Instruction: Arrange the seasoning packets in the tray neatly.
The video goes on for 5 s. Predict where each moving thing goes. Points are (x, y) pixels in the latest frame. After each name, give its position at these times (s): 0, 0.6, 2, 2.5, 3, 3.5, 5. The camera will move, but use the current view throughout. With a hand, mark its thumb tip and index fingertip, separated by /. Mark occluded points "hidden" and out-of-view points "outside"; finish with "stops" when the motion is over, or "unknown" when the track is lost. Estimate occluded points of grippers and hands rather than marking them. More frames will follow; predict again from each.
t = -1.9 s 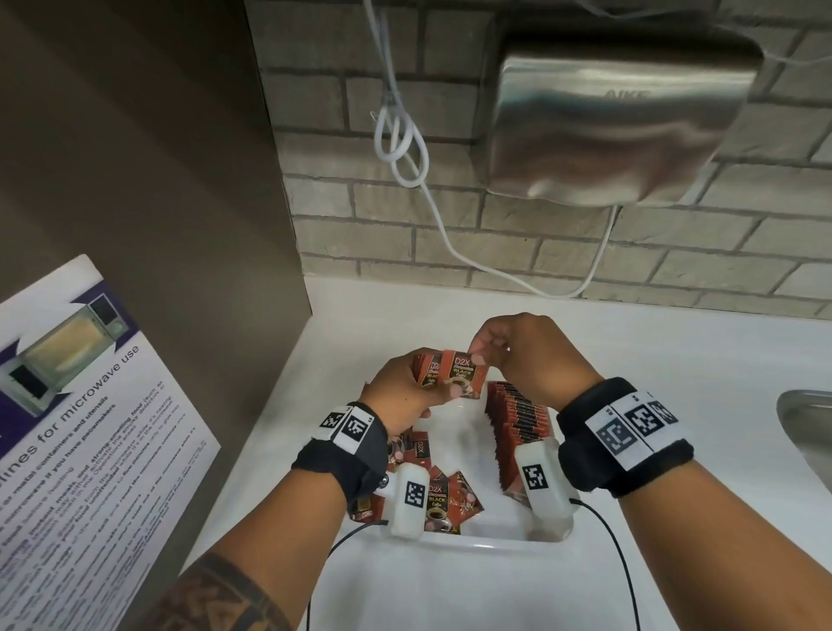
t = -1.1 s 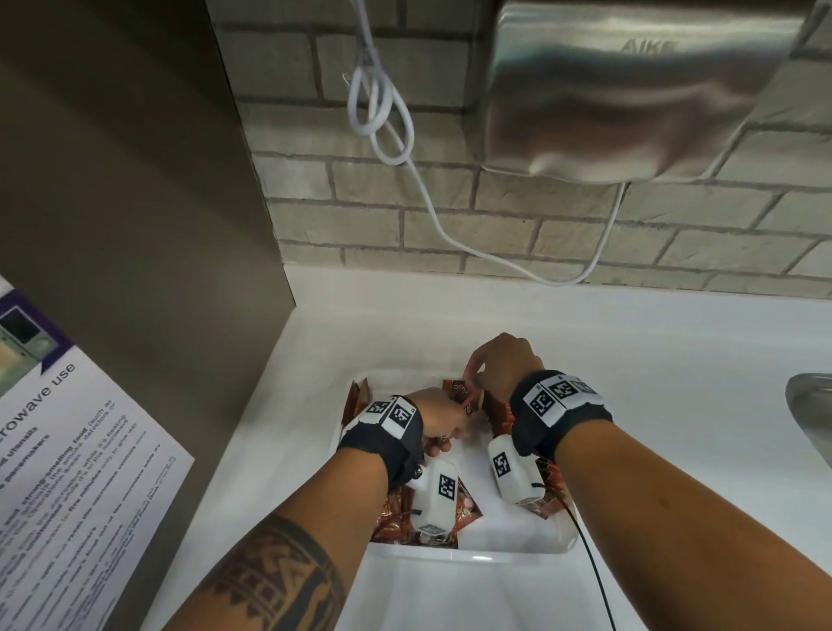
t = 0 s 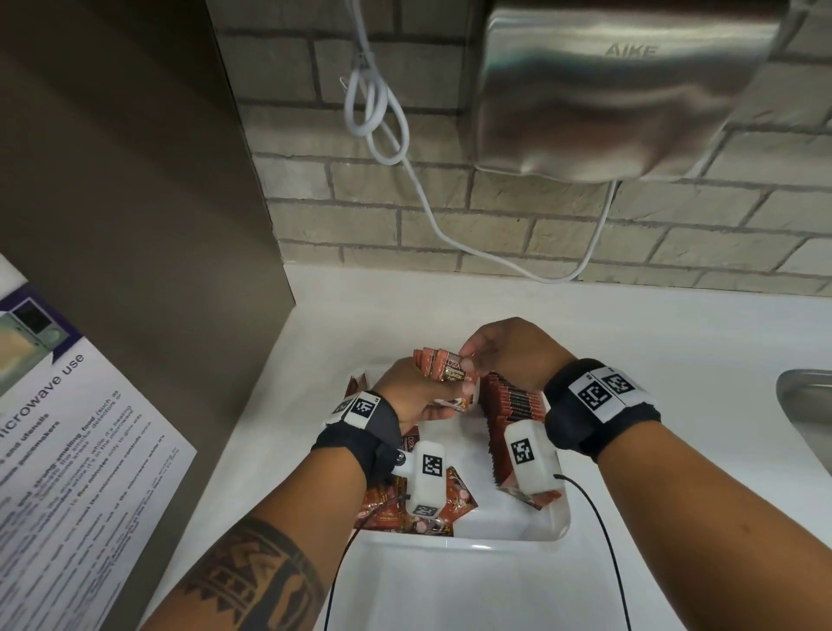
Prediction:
orange coffee packet: hidden hidden (452, 372) (461, 381) (457, 388) (456, 388) hidden
left hand: (476, 386)/(468, 374) (458, 429)/(440, 439) (474, 385)/(467, 380) (457, 421)/(440, 431) (466, 425)/(451, 433) (468, 423)/(454, 430) (473, 384)/(470, 371)
right hand: (470, 365)/(465, 360) (480, 365)/(470, 376) (469, 364)/(468, 360) (485, 363)/(472, 374) (479, 376)/(467, 386) (479, 376)/(466, 383) (473, 351)/(477, 347)

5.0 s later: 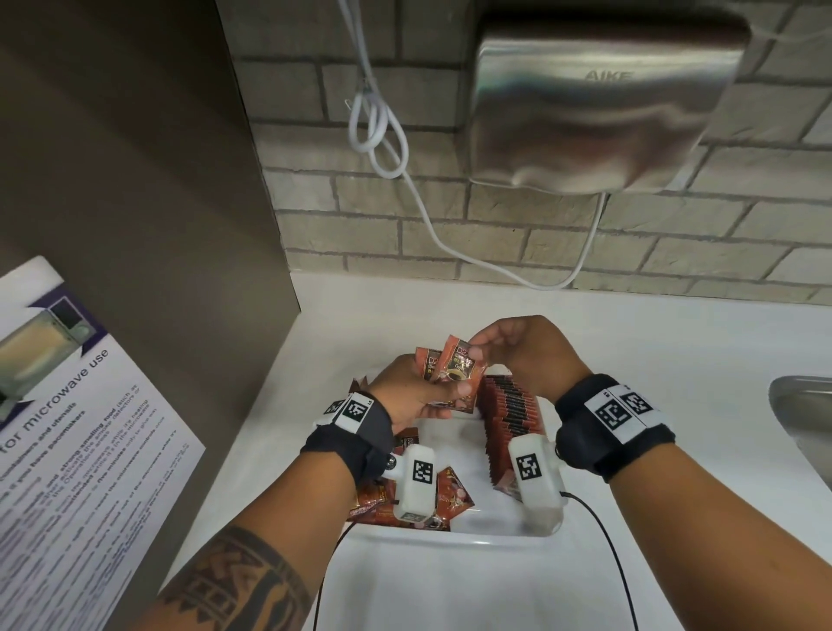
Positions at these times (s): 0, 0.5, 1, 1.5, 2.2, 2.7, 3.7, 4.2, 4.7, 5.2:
orange coffee packet: (458, 363) (462, 366) (456, 390) (455, 392) hidden hidden hidden hidden hidden hidden
orange coffee packet: hidden hidden hidden hidden (449, 391) (456, 374) (457, 393) (456, 391) (457, 393) hidden
left hand: (469, 384)/(466, 372) (459, 378)/(442, 392) (459, 430)/(449, 437) (464, 424)/(448, 433) (465, 412)/(462, 409) (470, 407)/(468, 393) (467, 425)/(457, 438) (467, 422)/(455, 438) (461, 424)/(463, 428) (467, 406)/(459, 398)
right hand: (468, 352)/(473, 348) (475, 345)/(474, 348) (471, 377)/(462, 387) (476, 386)/(464, 391) (476, 363)/(466, 368) (466, 362)/(470, 363) (482, 386)/(469, 401) (473, 392)/(464, 394) (474, 377)/(466, 382) (464, 363)/(465, 365)

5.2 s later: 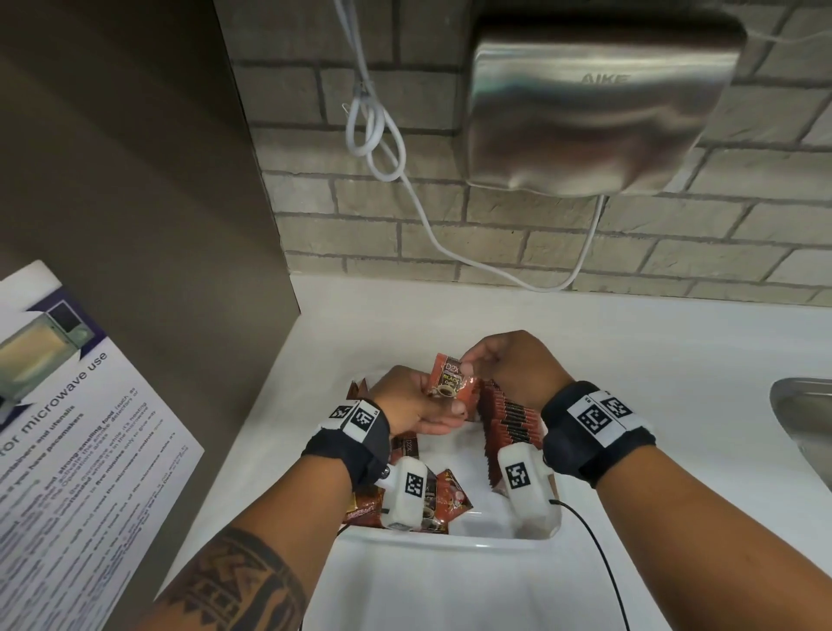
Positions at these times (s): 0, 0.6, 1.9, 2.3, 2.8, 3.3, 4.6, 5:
orange coffee packet: (451, 380) (457, 397) (461, 406) (461, 406) (461, 406) (461, 406) hidden hidden
bunch of orange packets: (438, 501) (438, 501) (438, 501) (438, 501) (376, 499) (369, 494) (387, 421) (411, 400)
left hand: (466, 409)/(458, 401) (457, 435)/(456, 432) (459, 422)/(461, 426) (398, 427)/(407, 421) (394, 450)/(403, 417) (388, 450)/(396, 405) (401, 352)/(434, 378) (418, 347)/(440, 337)
right hand: (462, 366)/(463, 367) (478, 393)/(468, 404) (487, 373)/(476, 374) (430, 467)/(433, 464) (418, 499)/(429, 456) (403, 497)/(418, 500) (418, 393)/(420, 395) (421, 364)/(448, 362)

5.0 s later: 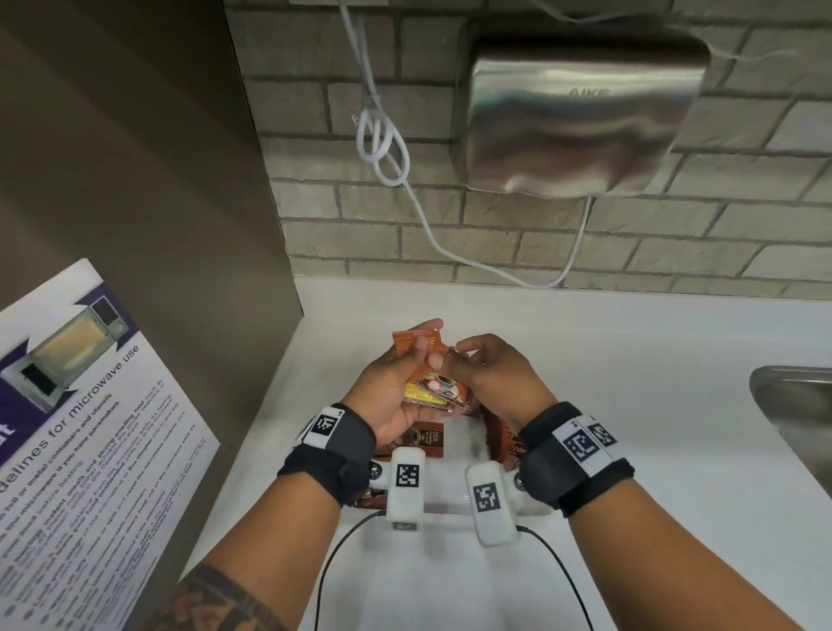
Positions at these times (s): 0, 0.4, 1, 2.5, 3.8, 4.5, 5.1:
bunch of orange packets: (430, 372) (426, 364) (439, 360) (450, 386) (440, 379) (454, 371) (454, 387)
left hand: (424, 338)/(444, 329) (412, 332)/(419, 328) (412, 329)/(430, 342) (433, 369)/(435, 361) (415, 361)/(427, 344) (419, 360)/(428, 346) (443, 372)/(449, 360)
right hand: (429, 353)/(452, 353) (456, 345)/(464, 365) (455, 365)/(458, 361) (467, 364)/(468, 358) (447, 369)/(457, 348) (466, 355)/(462, 341) (428, 368)/(423, 377)

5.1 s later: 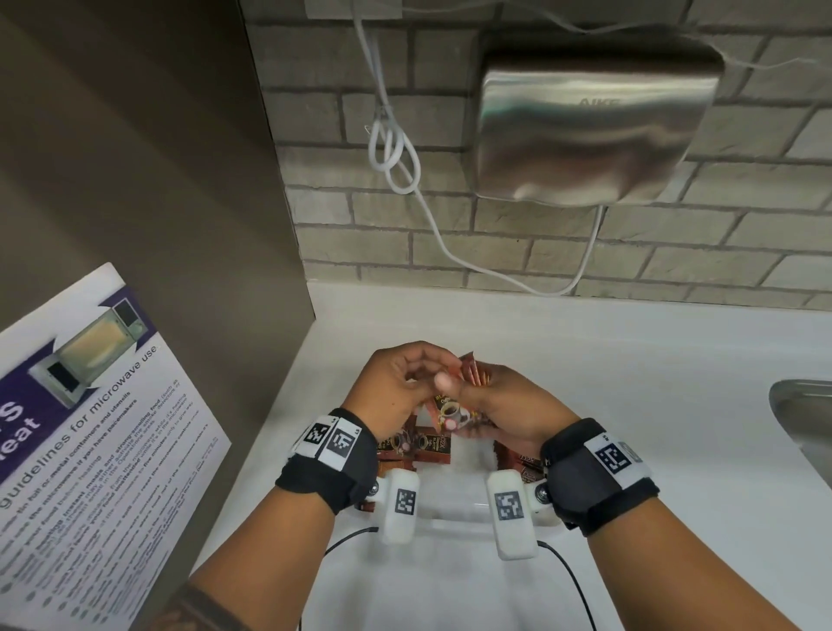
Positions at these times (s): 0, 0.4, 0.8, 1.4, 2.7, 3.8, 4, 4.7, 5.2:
bunch of orange packets: (454, 394) (478, 393) (474, 412) (453, 379) (458, 375) (437, 419) (425, 407) (435, 382) (438, 456)
orange coffee packet: hidden hidden hidden hidden (464, 371) (478, 360) (479, 358) (478, 373) (471, 394)
left hand: (450, 378)/(456, 366) (485, 425)/(491, 342) (484, 440)/(509, 361) (462, 412)/(473, 331) (482, 399)/(478, 362) (446, 380)/(459, 399) (448, 396)/(456, 388) (473, 383)/(468, 374) (464, 446)/(466, 445)
right hand: (434, 374)/(430, 382) (449, 384)/(439, 383) (450, 395)/(435, 393) (459, 372)/(459, 375) (475, 358)/(477, 357) (497, 341)/(495, 344) (498, 341)/(496, 344) (495, 346)/(492, 353) (484, 387)/(475, 394)

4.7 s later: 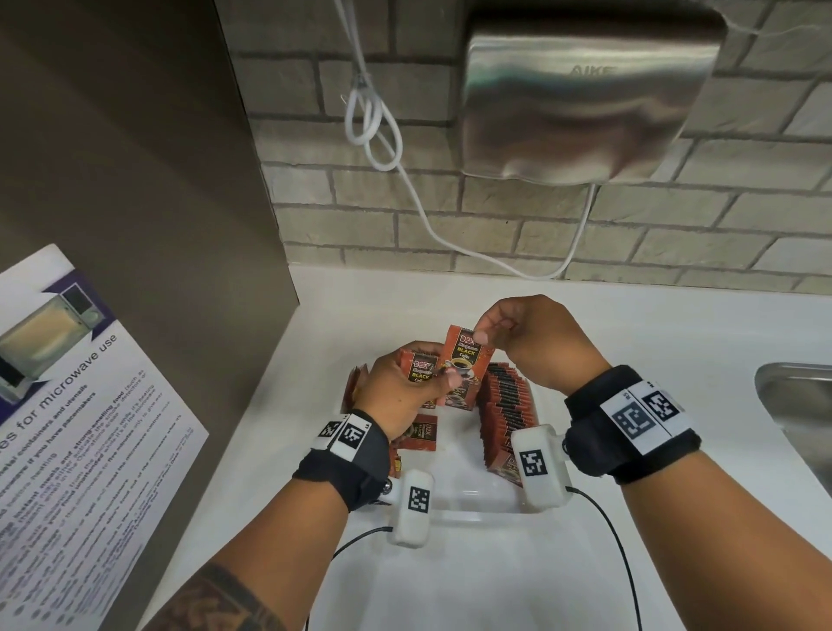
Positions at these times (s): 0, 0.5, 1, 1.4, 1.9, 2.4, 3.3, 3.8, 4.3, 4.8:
bunch of orange packets: (419, 370) (423, 444) (440, 436) (441, 439) (436, 412) (433, 378) (445, 443) (445, 441) stops
orange coffee packet: (463, 360) (456, 381) (456, 383) (455, 383) hidden hidden hidden hidden hidden hidden
left hand: (457, 371)/(453, 361) (450, 433)/(452, 432) (459, 425)/(453, 430) (460, 427)/(455, 430) (467, 402)/(444, 410) (470, 402)/(462, 381) (471, 431)/(464, 436) stops
right hand: (480, 332)/(477, 339) (469, 373)/(460, 381) (473, 392)/(464, 390) (472, 383)/(464, 382) (470, 378)/(464, 378) (471, 356)/(470, 359) (482, 381)/(469, 394) (478, 385)/(468, 389) (476, 394)/(470, 388) (484, 387)/(470, 383)

